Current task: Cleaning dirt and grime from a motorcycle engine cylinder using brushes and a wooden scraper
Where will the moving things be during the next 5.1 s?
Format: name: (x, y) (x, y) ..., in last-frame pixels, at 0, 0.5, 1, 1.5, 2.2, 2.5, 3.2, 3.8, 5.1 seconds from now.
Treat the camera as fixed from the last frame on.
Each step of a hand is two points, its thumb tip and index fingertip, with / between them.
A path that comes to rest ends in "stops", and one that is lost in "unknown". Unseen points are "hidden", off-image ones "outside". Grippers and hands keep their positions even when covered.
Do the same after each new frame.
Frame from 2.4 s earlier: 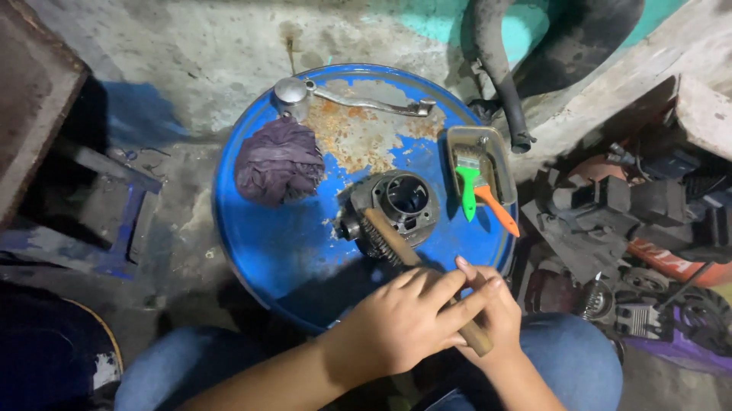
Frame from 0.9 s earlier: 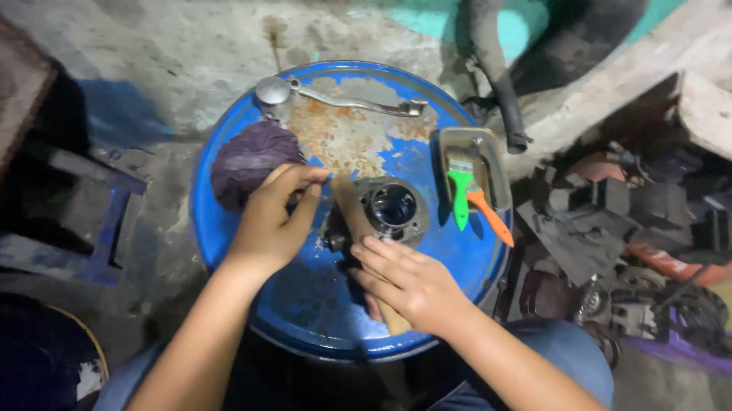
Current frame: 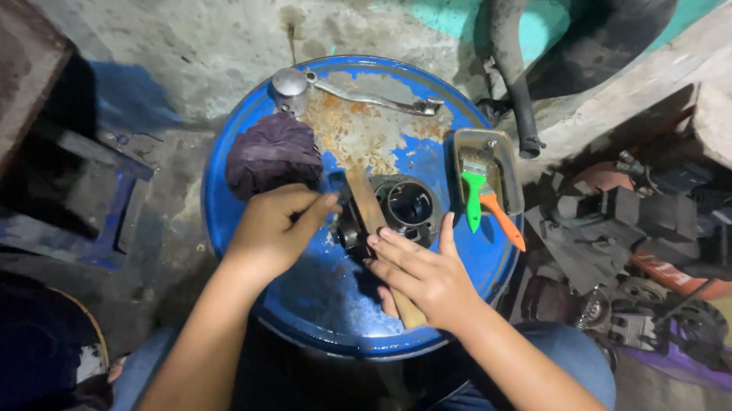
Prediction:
wooden-handled wire brush: (383, 245) (387, 259) (404, 285) (402, 305) (381, 240) (391, 281) (407, 292) (399, 270) (366, 269)
left hand: (332, 199)/(338, 214) (352, 250)/(343, 223) (352, 252)/(343, 232) (352, 250)/(343, 230) (351, 251)/(343, 232) (351, 250)/(343, 230) (351, 248)/(343, 229) (348, 250)/(343, 225) (317, 225)/(319, 222)
right hand: (380, 285)/(369, 268) (381, 294)/(374, 278) (403, 320)/(396, 306) (400, 350)/(392, 330) (378, 277)/(365, 259) (384, 314)/(381, 300) (406, 329)/(391, 306) (394, 303)/(384, 284) (355, 302)/(346, 278)

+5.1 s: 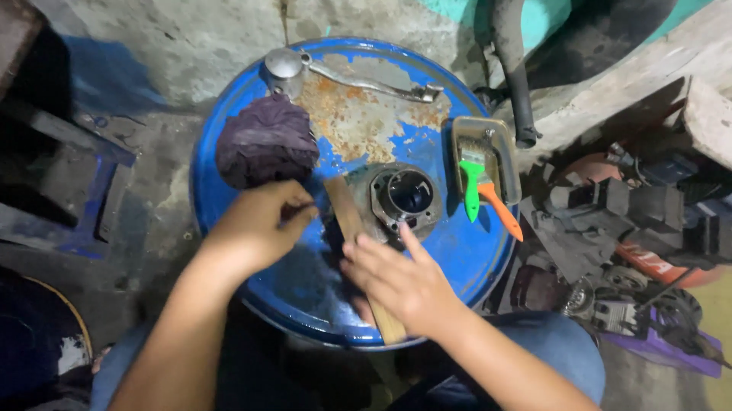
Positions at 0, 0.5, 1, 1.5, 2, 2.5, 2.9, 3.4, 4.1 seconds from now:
wooden-handled wire brush: (364, 258) (368, 252) (387, 278) (378, 261) (383, 274) (378, 268) (386, 288) (373, 259) (384, 284)
left hand: (312, 213)/(314, 209) (316, 192)/(314, 187) (320, 192)/(317, 200) (320, 194)/(319, 197) stops
right hand: (353, 292)/(344, 268) (361, 290)/(346, 263) (389, 299)/(364, 285) (375, 288)/(354, 273) (380, 304)/(363, 291) (372, 300)/(357, 286) (381, 320)/(371, 305) (365, 286)/(351, 272) (371, 308)/(377, 302)

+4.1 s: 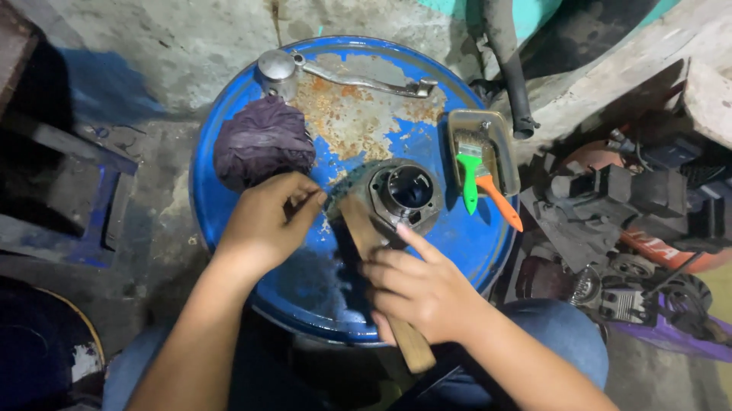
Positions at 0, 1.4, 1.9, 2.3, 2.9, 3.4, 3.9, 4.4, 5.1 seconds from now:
wooden-handled wire brush: (384, 281) (395, 292) (377, 261) (378, 259) (394, 242) (375, 209) stops
left hand: (320, 198)/(319, 201) (323, 195)/(323, 191) (327, 200)/(325, 194) (327, 198)/(325, 194) (324, 194)/(324, 190) (327, 196)/(324, 191) (323, 190)/(321, 186) (323, 191)/(324, 187) (340, 217)/(339, 196)
right hand: (372, 304)/(378, 299) (378, 326)/(382, 313) (369, 288)/(363, 277) (369, 284)/(363, 277) (388, 273)/(403, 246) (393, 198)/(388, 188) (393, 187)/(393, 182) (392, 189)/(394, 182) (392, 194)/(395, 185)

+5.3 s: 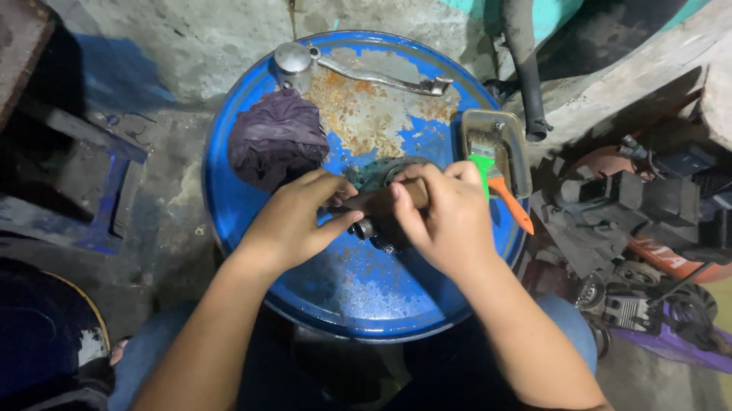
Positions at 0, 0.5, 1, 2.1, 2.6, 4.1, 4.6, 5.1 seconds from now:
wooden-handled wire brush: (384, 200) (403, 199) (389, 201) (391, 204) (410, 201) (410, 227) (410, 217) (417, 198)
left hand: (353, 211)/(352, 191) (354, 214)/(352, 194) (356, 210)/(352, 191) (355, 204)/(354, 190) (353, 203)/(353, 189) (363, 207)/(362, 198) (373, 242)/(367, 218) (370, 236)/(367, 211)
right hand: (396, 191)/(400, 181) (427, 191)/(427, 177) (403, 194)/(409, 182) (406, 196)/(413, 186) (435, 192)/(438, 181) (428, 241)/(440, 218) (417, 216)/(437, 200) (406, 191)/(416, 203)

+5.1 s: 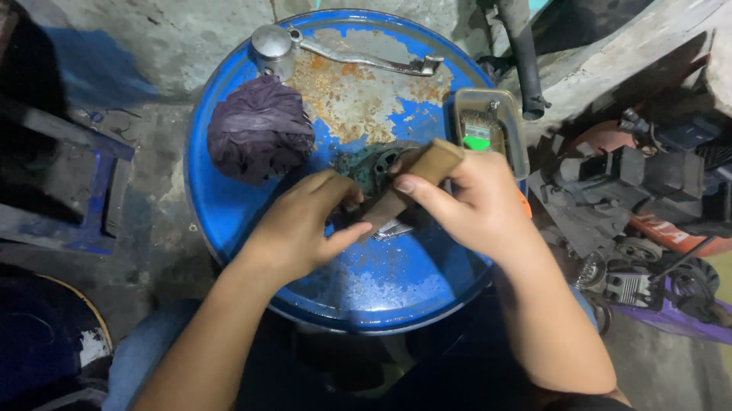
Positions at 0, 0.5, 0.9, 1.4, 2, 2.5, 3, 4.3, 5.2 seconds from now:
wooden-handled wire brush: (408, 186) (411, 187) (422, 186) (398, 194) (452, 164) (429, 177) (395, 187) (380, 199) (391, 204)
left hand: (363, 227)/(359, 201) (372, 225)/(357, 197) (371, 216)/(354, 192) (355, 203)/(345, 193) (340, 187)/(332, 185) (337, 185)/(331, 177) (335, 189)/(335, 182) (338, 182)/(333, 176) (339, 183)/(335, 180)
right hand: (396, 179)/(407, 192) (404, 181)/(401, 180) (418, 171)/(415, 173) (393, 179)/(398, 186) (476, 138)/(457, 138) (436, 143)/(436, 160) (378, 175)/(380, 169) (368, 191)/(383, 198) (383, 194)/(393, 200)

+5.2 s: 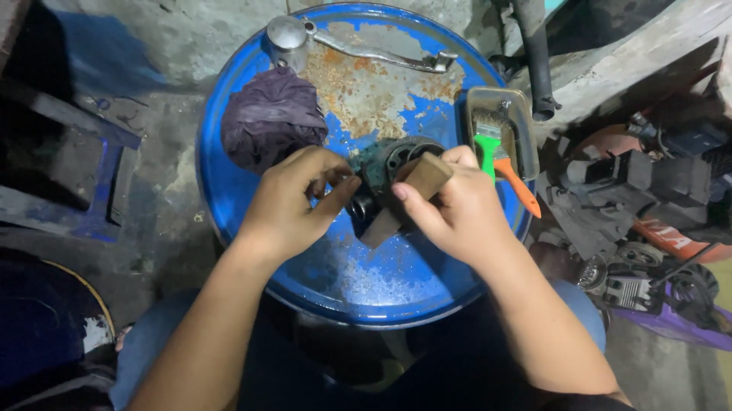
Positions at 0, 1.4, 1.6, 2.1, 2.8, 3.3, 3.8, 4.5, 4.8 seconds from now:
wooden-handled wire brush: (406, 200) (478, 239) (477, 237) (465, 223) (488, 218) (492, 214) (495, 213) (458, 222) (477, 220)
left hand: (355, 178)/(351, 174) (377, 199)/(374, 188) (381, 195)/(377, 186) (410, 189)/(407, 176) (433, 202)/(436, 187) (432, 204)/(437, 189) (430, 202)/(434, 190) (427, 197)/(432, 189) (421, 195)/(434, 188)
right hand: (398, 189)/(408, 196) (518, 235)/(510, 219) (524, 231)/(512, 218) (499, 227)/(489, 212) (536, 211)/(518, 205) (537, 204)/(522, 201) (548, 199)/(528, 197) (489, 215)/(481, 201) (521, 214)/(517, 199)

